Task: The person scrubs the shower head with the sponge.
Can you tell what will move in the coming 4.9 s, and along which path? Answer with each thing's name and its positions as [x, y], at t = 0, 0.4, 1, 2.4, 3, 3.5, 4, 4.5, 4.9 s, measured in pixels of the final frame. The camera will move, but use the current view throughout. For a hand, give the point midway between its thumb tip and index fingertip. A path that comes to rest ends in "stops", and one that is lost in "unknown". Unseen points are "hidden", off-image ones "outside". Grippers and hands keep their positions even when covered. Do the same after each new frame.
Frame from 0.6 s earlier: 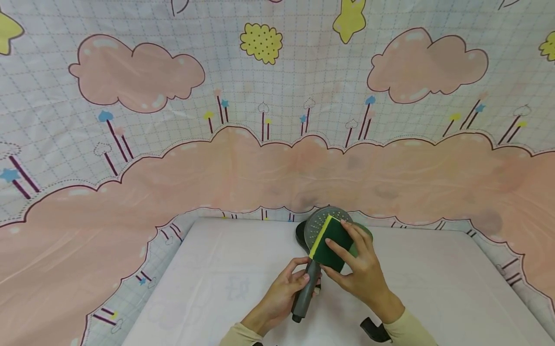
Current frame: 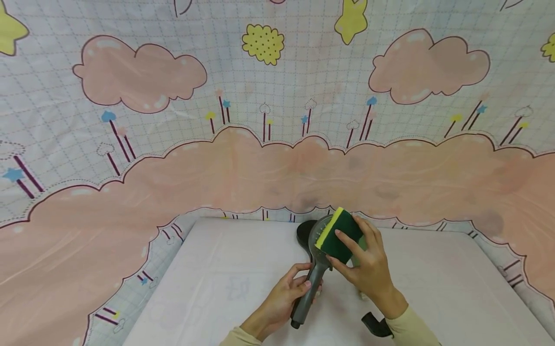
gray shower head: [318, 264] [315, 270] [309, 274] [295, 236] [282, 232] [272, 235] [265, 238] [267, 240] [271, 242]
green and yellow sponge: [338, 235] [331, 243] [326, 251] [308, 284] [330, 275] [356, 266] [371, 266] [376, 267] [377, 267]
left hand: [307, 273] [308, 273] [302, 266] [285, 248] [274, 247] [263, 248] [256, 250] stops
right hand: [326, 246] [318, 255] [314, 262] [296, 297] [318, 288] [343, 276] [360, 274] [365, 274] [366, 275]

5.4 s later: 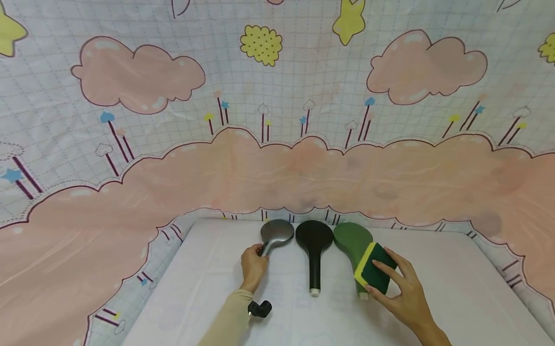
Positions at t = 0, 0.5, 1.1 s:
green and yellow sponge: [376, 268] [386, 267] [397, 273]
right hand: [364, 276] [374, 272] [382, 275]

